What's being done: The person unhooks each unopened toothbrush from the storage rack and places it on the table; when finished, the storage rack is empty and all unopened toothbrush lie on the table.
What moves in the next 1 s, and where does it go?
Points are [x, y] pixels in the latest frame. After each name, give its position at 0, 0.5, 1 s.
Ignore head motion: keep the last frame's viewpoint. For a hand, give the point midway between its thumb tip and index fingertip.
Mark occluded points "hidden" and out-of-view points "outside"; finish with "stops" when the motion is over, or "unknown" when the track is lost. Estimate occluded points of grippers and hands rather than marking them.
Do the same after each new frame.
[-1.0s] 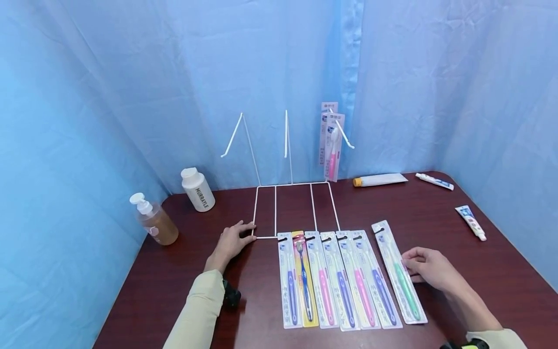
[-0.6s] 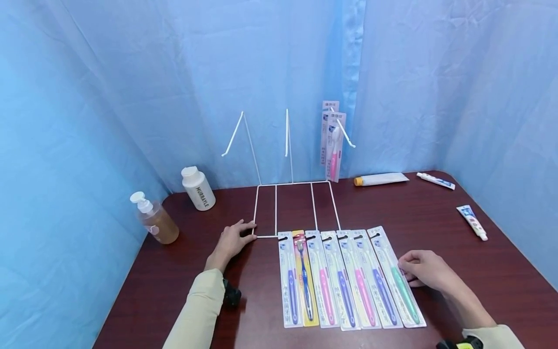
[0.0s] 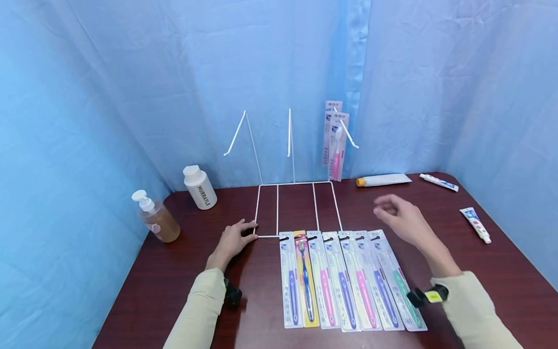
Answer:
right hand: [377, 207] [353, 155] [347, 152]

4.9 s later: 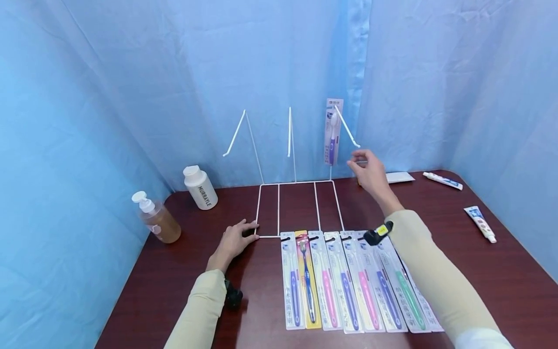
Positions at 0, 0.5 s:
right hand: [354, 157] [341, 138]

